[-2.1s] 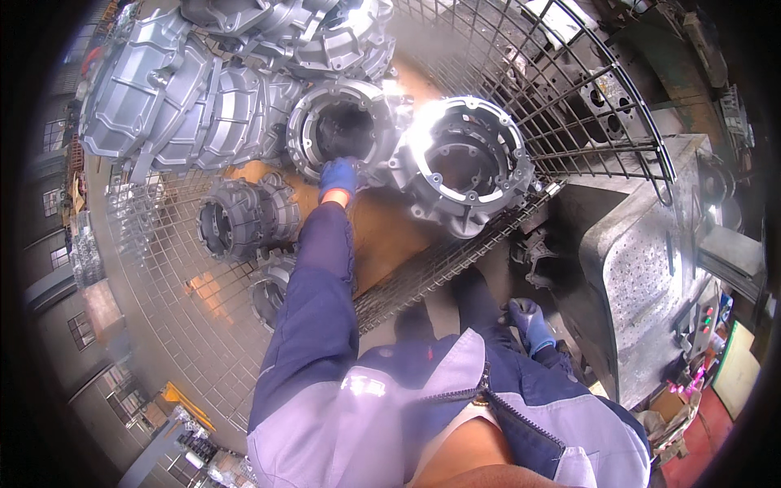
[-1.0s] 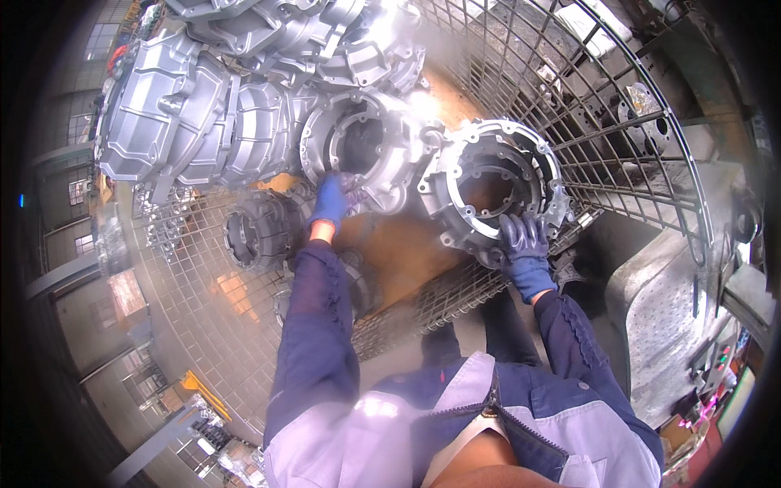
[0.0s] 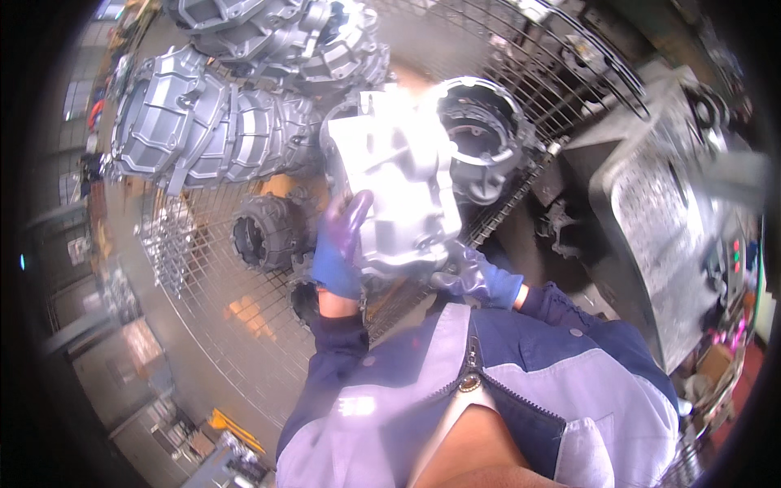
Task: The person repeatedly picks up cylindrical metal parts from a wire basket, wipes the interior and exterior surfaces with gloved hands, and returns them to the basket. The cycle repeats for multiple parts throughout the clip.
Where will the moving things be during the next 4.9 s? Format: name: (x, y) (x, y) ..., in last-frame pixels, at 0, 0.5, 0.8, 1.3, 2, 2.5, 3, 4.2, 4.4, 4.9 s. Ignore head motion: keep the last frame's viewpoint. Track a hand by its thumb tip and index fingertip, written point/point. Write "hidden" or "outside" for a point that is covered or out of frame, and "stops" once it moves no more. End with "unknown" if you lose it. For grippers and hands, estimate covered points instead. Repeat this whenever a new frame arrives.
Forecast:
ribbed aluminium housing: (390, 183) (573, 256) (656, 255) (666, 218) (663, 222) (656, 213) (656, 211) (666, 225) (665, 223) (670, 231)
left hand: (366, 192)/(368, 195) (599, 308)/(593, 274) (681, 315)/(676, 284) (701, 255)/(695, 228) (641, 258)/(641, 232) (637, 258)/(642, 230) (633, 247)/(639, 217) (633, 247)/(638, 219) (632, 247)/(632, 217) (646, 252)/(640, 228)
right hand: (437, 267)/(427, 243) (532, 325)/(536, 316) (592, 323)/(606, 315) (629, 292)/(637, 271) (634, 276)/(619, 268) (627, 268)/(611, 254) (624, 266)/(609, 250) (649, 280)/(646, 277) (670, 279)/(680, 275) (695, 254)/(699, 253)

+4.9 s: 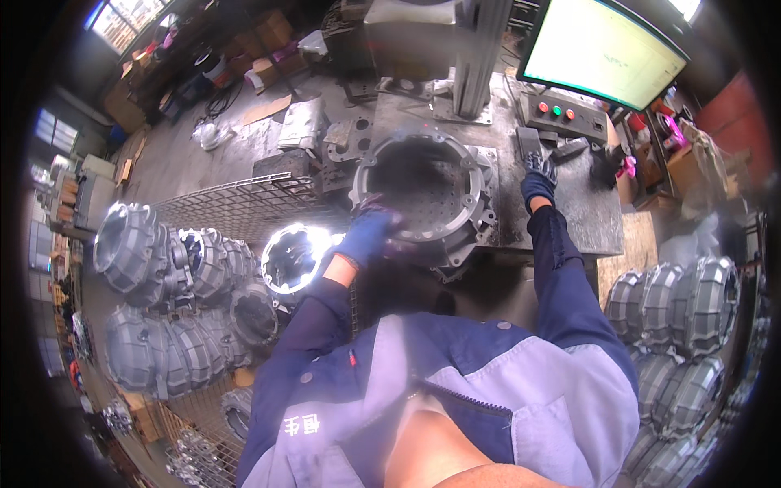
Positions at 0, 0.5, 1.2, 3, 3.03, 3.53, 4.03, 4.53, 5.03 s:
ribbed aluminium housing: (422, 199) (416, 204) (415, 204) (424, 199) (424, 199) (425, 194) (420, 201) (366, 269) (255, 430)
left hand: (410, 236)/(402, 226) (409, 243)/(402, 223) (410, 240)/(406, 217) (463, 234)/(450, 220) (463, 234)/(450, 219) (468, 233)/(450, 219) (465, 226)/(454, 214) (432, 255)/(414, 252) (245, 427)/(243, 409)
right hand: (529, 161)/(535, 154) (515, 209)/(523, 203) (447, 275)/(443, 264) (454, 282)/(445, 273) (454, 282)/(445, 274) (451, 286)/(442, 275) (460, 281)/(450, 269) (479, 255)/(472, 239) (344, 396)/(337, 385)

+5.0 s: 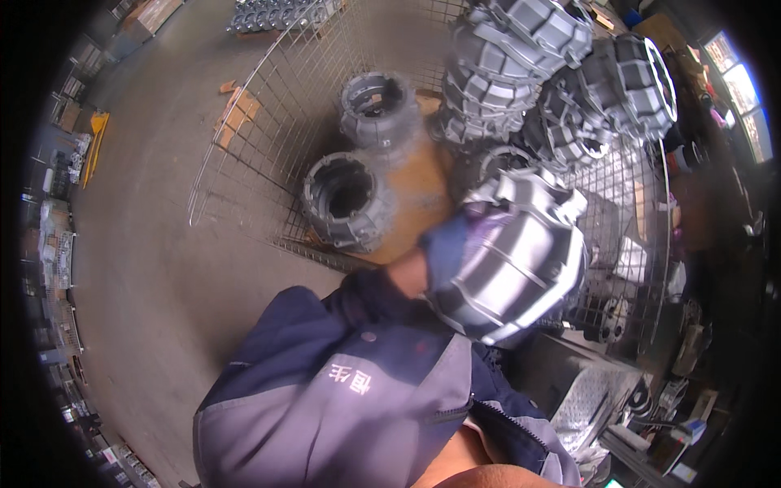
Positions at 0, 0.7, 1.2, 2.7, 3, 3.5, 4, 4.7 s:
ribbed aluminium housing: (510, 256) (358, 61) (365, 64) (439, 120) stops
ribbed aluminium housing: (546, 262) (546, 262) (546, 262) (566, 279) (566, 352) (589, 399) (579, 403) (575, 396)
left hand: (493, 212)/(513, 217) (264, 75)/(255, 84) (259, 77)/(254, 86) (558, 267)/(579, 209) (545, 361)/(598, 327) (544, 431)/(579, 402) (549, 429)/(577, 418) (560, 411)/(573, 401)
right hand: (454, 313)/(461, 299) (399, 126)/(407, 121) (392, 116)/(395, 116) (600, 297)/(594, 290) (578, 383)/(586, 371) (575, 437)/(579, 434) (558, 440)/(568, 442) (536, 415)/(534, 406)

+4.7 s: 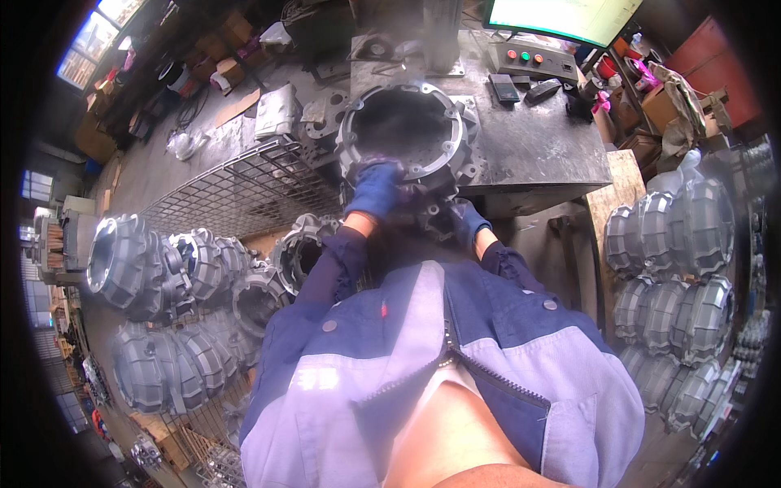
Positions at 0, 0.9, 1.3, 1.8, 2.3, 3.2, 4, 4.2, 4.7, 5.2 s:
right hand: (441, 200)/(432, 205) (448, 206)/(441, 203) (453, 208)/(449, 201) (445, 215)/(446, 203) (443, 211)/(444, 207) (444, 215)/(440, 207) (479, 170)/(485, 164) (507, 127)/(510, 116) (503, 104)/(506, 105) (449, 201)/(443, 200)

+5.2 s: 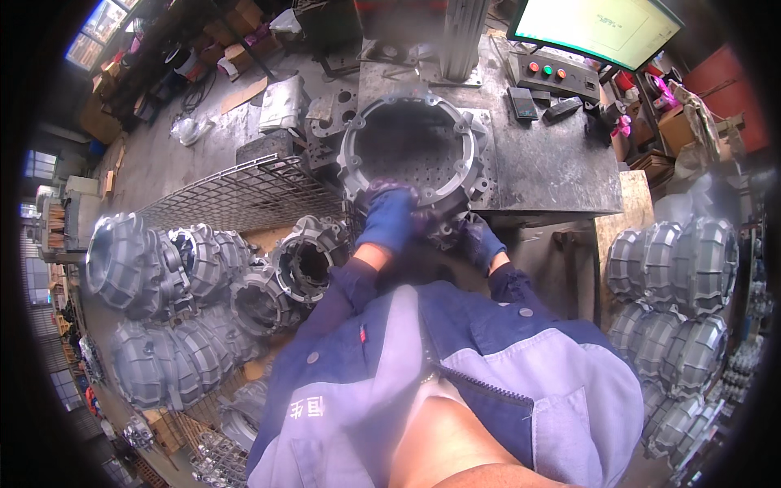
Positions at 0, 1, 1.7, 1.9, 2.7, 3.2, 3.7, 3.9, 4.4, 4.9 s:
right hand: (455, 221)/(449, 219) (453, 229)/(450, 220) (452, 245)/(449, 224) (456, 241)/(451, 221) (498, 178)/(502, 178) (523, 117)/(532, 119) (505, 187)/(511, 189) (457, 248)/(458, 235) (449, 247)/(445, 234) (456, 250)/(455, 224)

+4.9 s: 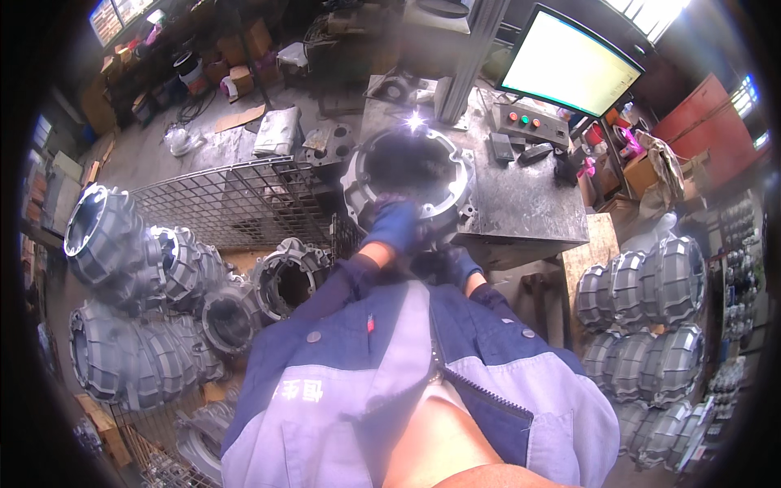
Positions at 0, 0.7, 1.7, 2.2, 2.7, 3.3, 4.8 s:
ribbed aluminium housing: (409, 189) (410, 190) (401, 184) (401, 177) (396, 195) (253, 424) (305, 446)
left hand: (418, 229)/(410, 222) (429, 231)/(415, 218) (451, 221)/(439, 212) (448, 213)/(439, 208) (462, 243)/(441, 236) (207, 463)/(206, 452) (400, 459)/(392, 465)
right hand: (436, 276)/(436, 253) (429, 280)/(429, 265) (438, 281)/(429, 273) (440, 272)/(432, 262) (450, 254)/(447, 247) (325, 397)/(333, 397) (258, 343)/(259, 335)

